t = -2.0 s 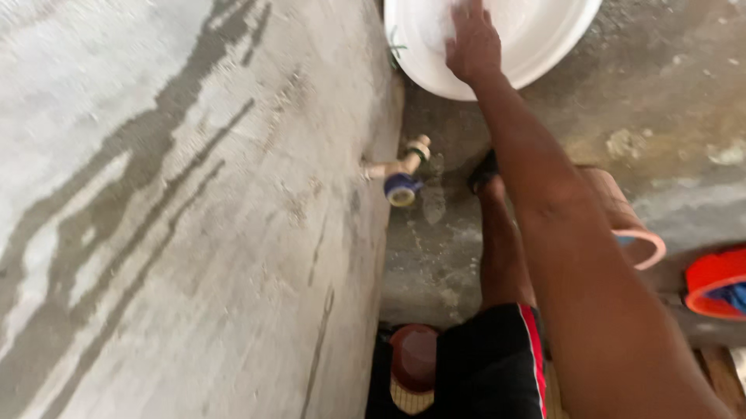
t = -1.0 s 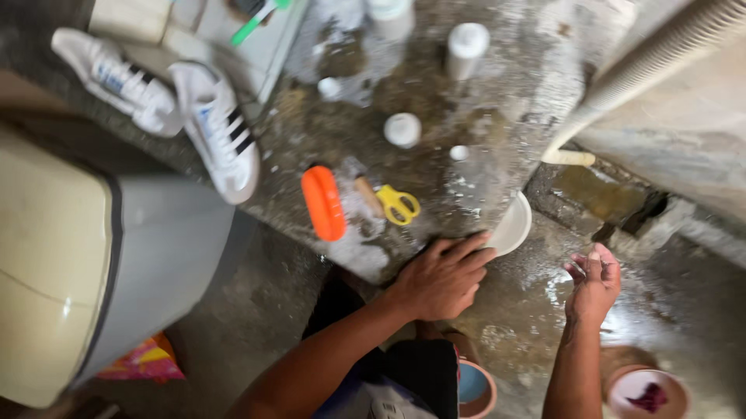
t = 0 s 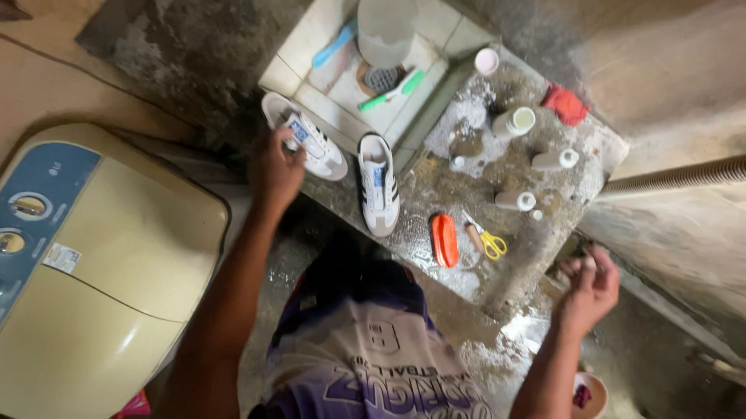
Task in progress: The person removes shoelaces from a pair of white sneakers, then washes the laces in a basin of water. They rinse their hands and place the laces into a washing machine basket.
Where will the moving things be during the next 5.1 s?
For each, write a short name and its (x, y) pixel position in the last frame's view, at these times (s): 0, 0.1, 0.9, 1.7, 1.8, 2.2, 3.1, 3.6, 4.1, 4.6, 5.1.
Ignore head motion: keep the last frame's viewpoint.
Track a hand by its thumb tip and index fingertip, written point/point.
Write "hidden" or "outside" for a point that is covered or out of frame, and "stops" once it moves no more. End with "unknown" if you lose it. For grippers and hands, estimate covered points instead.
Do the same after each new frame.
white sneaker with black stripes: (305, 137) (300, 131) (277, 29) outside stops
white sneaker with black stripes: (377, 184) (377, 184) (377, 184) (340, 130) (310, 114) (260, 83) (242, 40) stops
left hand: (310, 151)/(296, 136) (303, 127)/(281, 108) (284, 75)/(268, 68) (331, 97)/(321, 93) (305, 82)/(293, 77) (272, 32)/(258, 12) (432, 2)/(426, 12) outside outside outside outside
right hand: (586, 266)/(587, 259) (572, 244)/(573, 235) (462, 203)/(464, 199) (459, 182)/(461, 177) (458, 182)/(460, 177) (453, 161)/(452, 155) (478, 6)/outside (450, 8)/outside outside (409, 5)/outside outside

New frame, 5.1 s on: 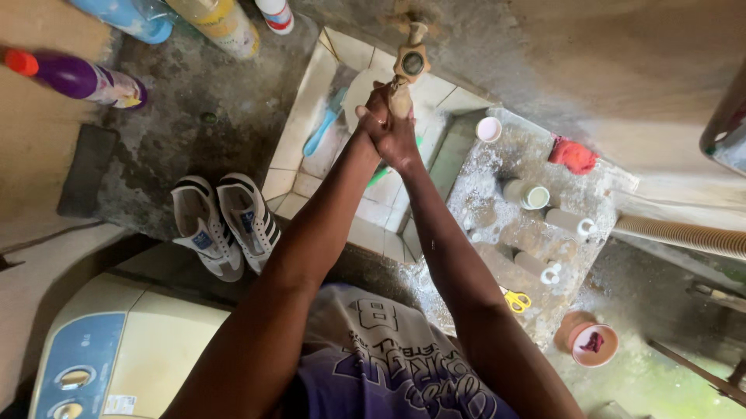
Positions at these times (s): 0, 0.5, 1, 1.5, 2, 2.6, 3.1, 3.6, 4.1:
brass tap handle: (411, 63) (411, 63) (411, 63) (411, 63) (411, 63) (411, 63) (411, 63) (407, 41) hidden
left hand: (391, 70)/(408, 82) (378, 61)/(393, 53) (389, 82)/(393, 79) (361, 81)/(389, 66) (380, 90)/(394, 89) (399, 76)/(409, 76) (363, 69)/(365, 71) (421, 58)/(419, 38) (398, 102)/(400, 74)
right hand: (370, 104)/(380, 84) (408, 98)/(398, 80) (382, 93)/(390, 90) (395, 84)/(384, 72) (365, 103)/(361, 88) (372, 156)/(396, 118) (383, 101)/(367, 90) (416, 149)/(398, 145) (438, 202)/(425, 186)

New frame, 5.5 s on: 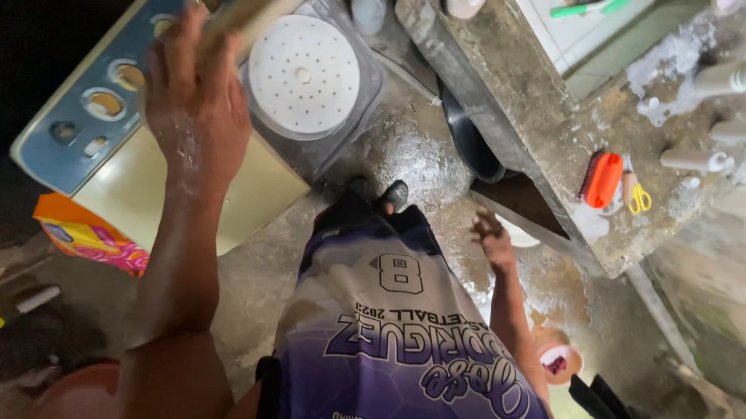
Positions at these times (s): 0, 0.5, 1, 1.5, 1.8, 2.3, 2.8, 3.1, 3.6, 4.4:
cream washing machine lid: (233, 23) outside outside outside outside outside outside outside hidden hidden
round white perforated spinner cover: (303, 76) (335, 26) outside outside outside outside outside outside outside hidden
bunch of white shoelaces: hidden hidden hidden hidden hidden hidden (288, 70) (318, 13) (474, 202) (404, 373)
left hand: (237, 86)/(233, 46) (367, 92)/(353, 77) (287, 7)/(269, 21) (331, 51)/(317, 38) (323, 20)/(309, 13) (353, 33)/(350, 34) (296, 57)/(299, 60) (315, 5)/(316, 6) (469, 198)/(471, 199) (410, 385)/(415, 393)
right hand: (475, 224)/(483, 212) (479, 259)/(475, 251) (501, 233)/(495, 232) (485, 225)/(480, 223) (455, 230)/(450, 231) (411, 259)/(405, 262) (392, 237)/(388, 239) (381, 232)/(378, 229) (414, 252)/(409, 238) (394, 363)/(398, 352)

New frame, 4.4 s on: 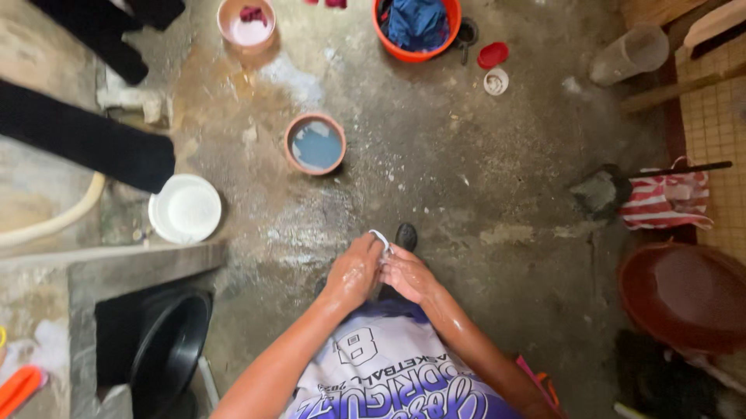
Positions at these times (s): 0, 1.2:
bunch of white shoelaces: (380, 247) (368, 209)
left hand: (376, 265)/(380, 247) (338, 151)/(336, 125)
right hand: (385, 253)/(375, 242) (378, 211)/(374, 203)

